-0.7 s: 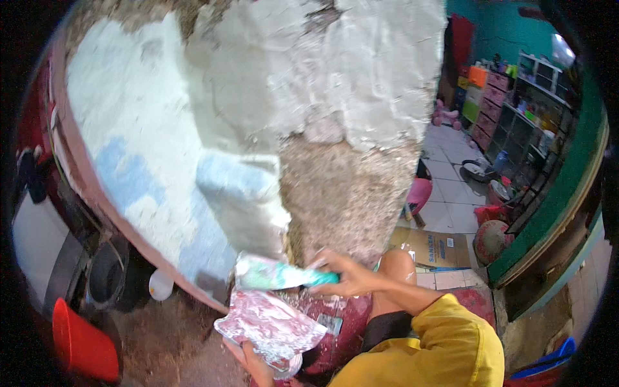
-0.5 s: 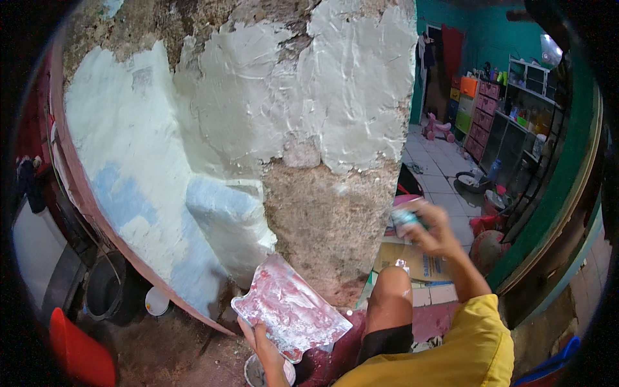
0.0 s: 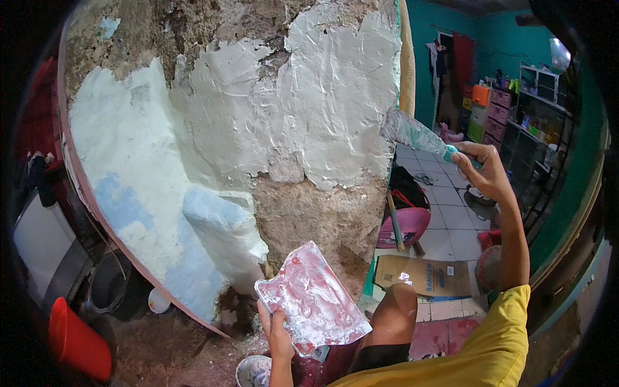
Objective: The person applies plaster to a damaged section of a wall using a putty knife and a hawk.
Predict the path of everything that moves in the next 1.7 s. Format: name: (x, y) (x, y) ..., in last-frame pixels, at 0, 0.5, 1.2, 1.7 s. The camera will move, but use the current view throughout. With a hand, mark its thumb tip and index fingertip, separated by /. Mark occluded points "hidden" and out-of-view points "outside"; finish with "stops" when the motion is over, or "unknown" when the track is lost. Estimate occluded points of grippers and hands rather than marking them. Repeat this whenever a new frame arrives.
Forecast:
putty knife with teal handle: (426, 138) (423, 118) (435, 128) (439, 129)
right hand: (455, 157)/(452, 156) (456, 120)/(454, 112) (466, 133)/(464, 120) (467, 133)/(468, 121)

